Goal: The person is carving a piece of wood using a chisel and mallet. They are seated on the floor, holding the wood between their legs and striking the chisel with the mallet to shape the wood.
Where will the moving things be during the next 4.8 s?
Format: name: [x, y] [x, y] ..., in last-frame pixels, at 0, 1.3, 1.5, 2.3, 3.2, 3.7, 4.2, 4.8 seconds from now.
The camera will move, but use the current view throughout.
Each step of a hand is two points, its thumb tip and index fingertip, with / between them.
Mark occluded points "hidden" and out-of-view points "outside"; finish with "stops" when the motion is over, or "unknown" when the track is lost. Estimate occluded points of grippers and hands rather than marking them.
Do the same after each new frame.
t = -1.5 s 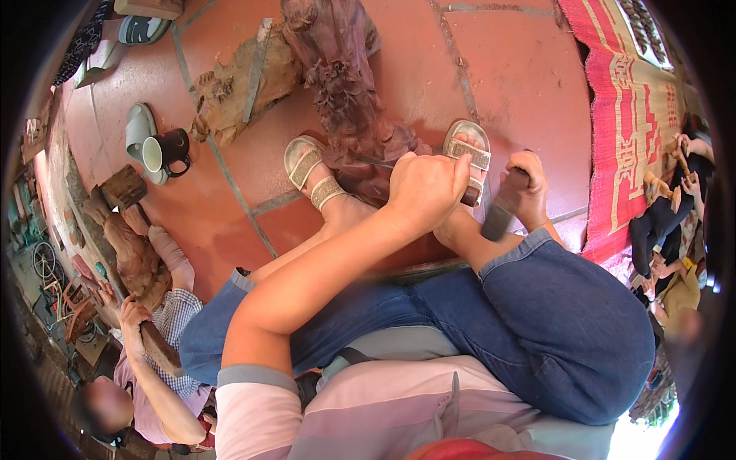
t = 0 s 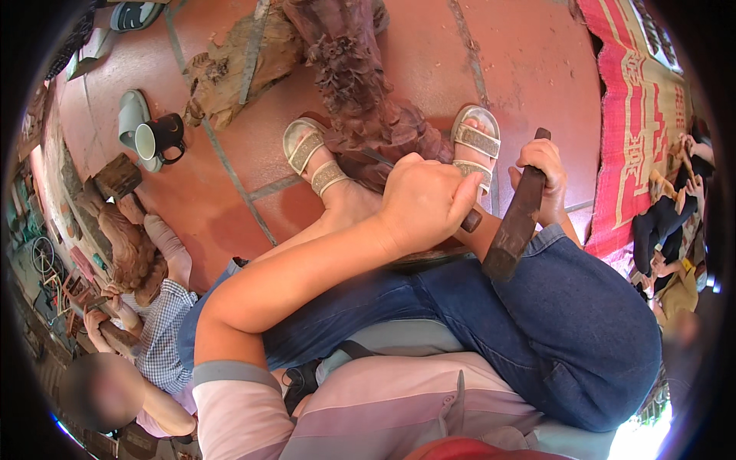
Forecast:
wood-handled chisel: [428, 191] [419, 195] [418, 187] [424, 195] [333, 195] [331, 194] [333, 184] [343, 177]
long dark wooden mallet: [523, 207] [518, 201] [526, 208] [526, 200] [507, 119] [471, 107] [467, 100] [465, 99]
left hand: [476, 181]/[455, 204] [465, 211]/[445, 223] [465, 182]/[444, 202] [469, 189]/[450, 204] [378, 213]/[369, 140] [364, 211]/[354, 145] [368, 201]/[357, 147] [367, 193]/[357, 149]
right hand: [512, 171]/[522, 164] [515, 164]/[524, 158] [514, 166]/[524, 161] [513, 167]/[523, 163] [496, 142]/[509, 123] [455, 133]/[456, 124] [456, 129]/[459, 121] [454, 126]/[459, 119]

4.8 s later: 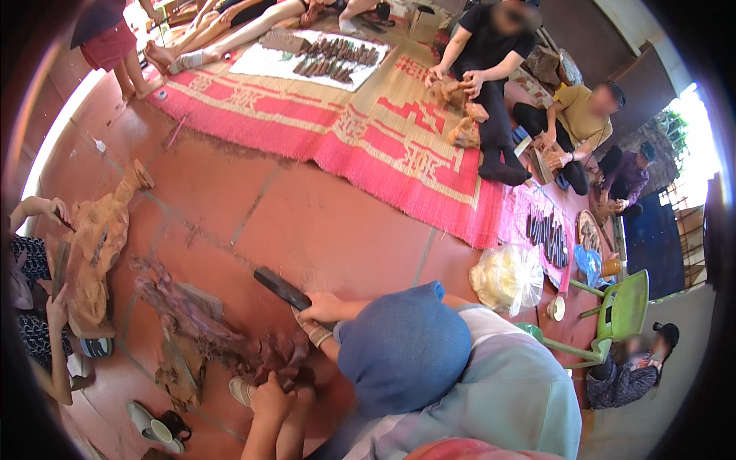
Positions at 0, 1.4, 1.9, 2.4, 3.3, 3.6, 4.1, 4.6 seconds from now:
wood-handled chisel: [276, 393] [295, 412] [285, 396] [293, 402] [283, 382] [291, 386] [290, 390] [288, 380]
long dark wooden mallet: [292, 296] [312, 294] [312, 296] [312, 295] [339, 328] [325, 340] [329, 349] [329, 342]
left hand: [295, 391]/[271, 374] [305, 406]/[304, 411] [295, 392]/[292, 396] [299, 399]/[300, 406] [294, 378]/[290, 381] [299, 378]/[291, 381] [300, 387]/[295, 388] [304, 376]/[297, 376]
right hand: [301, 316]/[303, 307] [312, 309]/[311, 303] [311, 310]/[311, 304] [311, 309]/[309, 304] [327, 314]/[309, 309] [329, 320]/[310, 319] [338, 343]/[314, 329] [332, 324]/[313, 322]

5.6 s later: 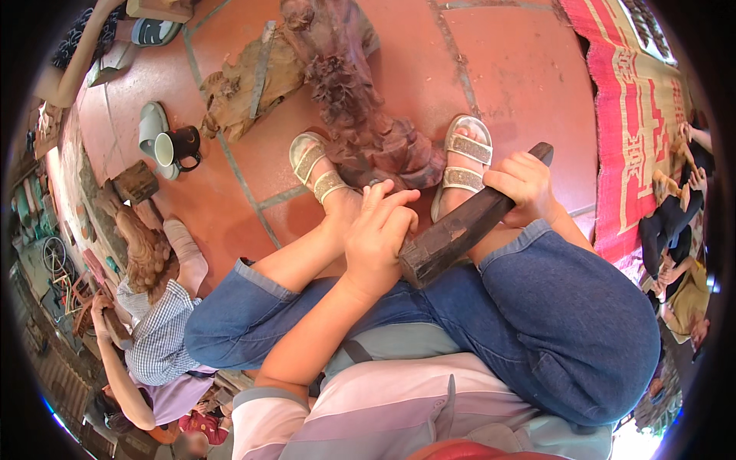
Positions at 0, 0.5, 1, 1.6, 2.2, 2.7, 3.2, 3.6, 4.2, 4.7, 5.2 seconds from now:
wood-handled chisel: [391, 213] [401, 197] [393, 206] [246, 173] [337, 111] [343, 107] [349, 114] [321, 119] [342, 113] [285, 109] [363, 91]
long dark wooden mallet: [475, 217] [480, 211] [481, 224] [500, 145] [506, 149] [508, 121] [427, 68] [450, 73] [428, 74] [499, 119] [491, 136]
left hand: [407, 221]/[404, 223] [417, 201]/[414, 197] [410, 214]/[408, 212] [252, 148]/[242, 117] [292, 59]/[345, 108] [305, 64]/[350, 96] [323, 67]/[346, 86] [280, 71]/[319, 110] [316, 65]/[349, 77] [215, 70]/[268, 85] [390, 59]/[377, 87]
right hand: [491, 199]/[486, 179] [495, 191]/[490, 170] [491, 199]/[488, 181] [494, 179]/[497, 159] [489, 190]/[493, 171] [496, 160]/[498, 128] [502, 107]/[461, 44] [506, 120]/[484, 74] [492, 107]/[471, 62] [501, 157]/[496, 126] [488, 173]/[485, 142]

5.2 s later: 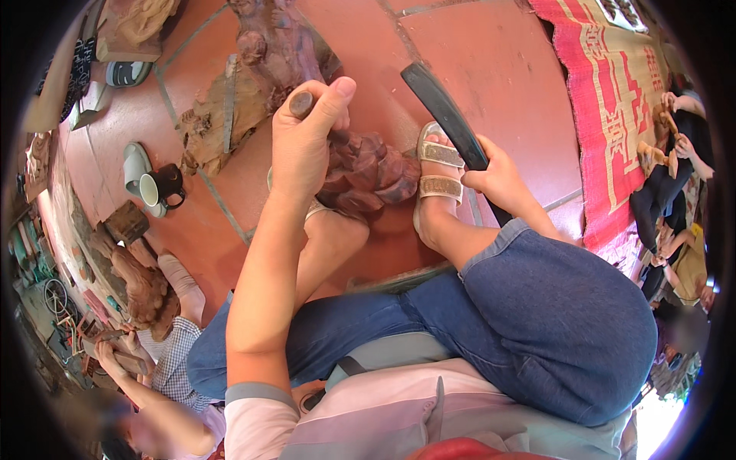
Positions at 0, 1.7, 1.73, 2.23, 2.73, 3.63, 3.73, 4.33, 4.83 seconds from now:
wood-handled chisel: [320, 118] [319, 104] [317, 105] [314, 112] [330, 111] [318, 106] [321, 107] [323, 105] [335, 104]
long dark wooden mallet: [462, 138] [459, 123] [460, 121] [412, 50] [423, 59] [417, 60] [424, 49] [445, 65] [429, 72]
left hand: [342, 82]/[333, 112] [345, 62]/[336, 91] [341, 62]/[331, 89] [324, 63]/[320, 82] [344, 62]/[339, 76] [340, 68]/[328, 87] [346, 68]/[334, 85] [346, 65]/[334, 87] [346, 57]/[338, 79]
right hand: [463, 176]/[457, 145] [467, 158]/[457, 128] [469, 154]/[458, 125] [452, 65]/[428, 48] [465, 79]/[440, 63] [464, 78]/[441, 62] [461, 76]/[438, 62] [474, 93]/[455, 69] [473, 108]/[447, 79]

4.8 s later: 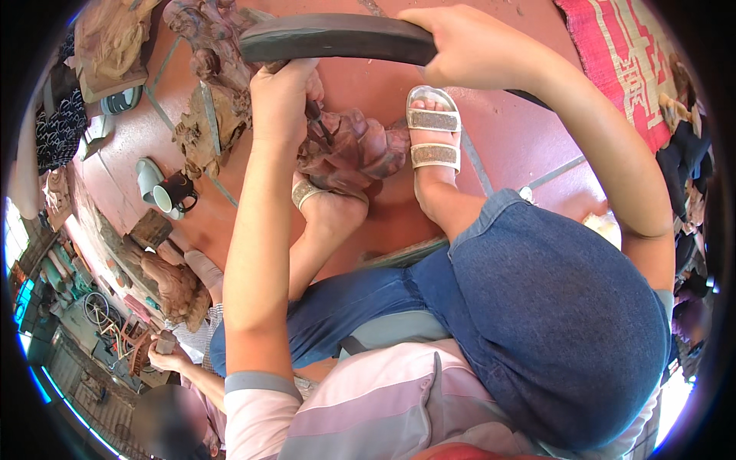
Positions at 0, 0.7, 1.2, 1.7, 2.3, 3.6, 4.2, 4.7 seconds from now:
wood-handled chisel: [297, 92] [409, 146] [408, 137] [406, 132] [410, 135] [395, 139] [384, 136] [402, 127]
long dark wooden mallet: [385, 38] [513, 119] [514, 130] [510, 133] [533, 125] [522, 154] [474, 134] [503, 125]
left hand: [299, 43]/[294, 68] [473, 126]/[448, 158] [435, 91]/[434, 132] [430, 92]/[432, 129] [437, 91]/[439, 132] [411, 92]/[424, 132] [421, 102]/[428, 131] [423, 79]/[431, 113]
right hand: [442, 68]/[411, 41] [500, 175]/[502, 151] [506, 155]/[506, 131] [497, 157]/[499, 131] [504, 155]/[504, 122] [486, 150]/[494, 124] [485, 151]/[482, 128] [490, 151]/[493, 119]

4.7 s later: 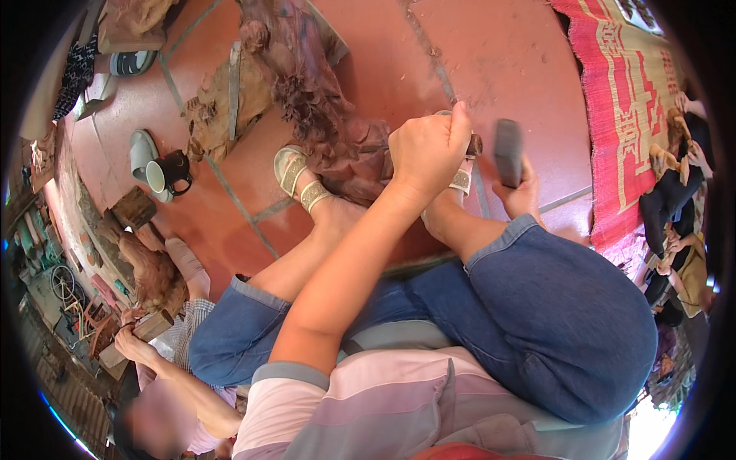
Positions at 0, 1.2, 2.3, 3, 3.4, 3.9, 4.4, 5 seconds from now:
wood-handled chisel: [428, 146] [321, 104] [338, 105] [339, 94] [362, 178] [417, 181] [450, 194] [484, 236]
long dark wooden mallet: [508, 156] [481, 116] [458, 79] [483, 109] [476, 131] [493, 141] [489, 135] [494, 127]
left hand: [458, 105]/[454, 137] [283, 57]/[320, 84] [303, 50]/[337, 86] [340, 81]/[334, 53] [379, 185]/[391, 160] [434, 194]/[445, 176] [467, 204]/[477, 190] [512, 254]/[517, 213]
right hand: [492, 179]/[500, 149] [478, 156]/[480, 125] [490, 115]/[471, 75] [497, 150]/[483, 116] [490, 167]/[479, 140] [495, 178]/[488, 151] [491, 178]/[484, 155] [502, 144]/[511, 127]

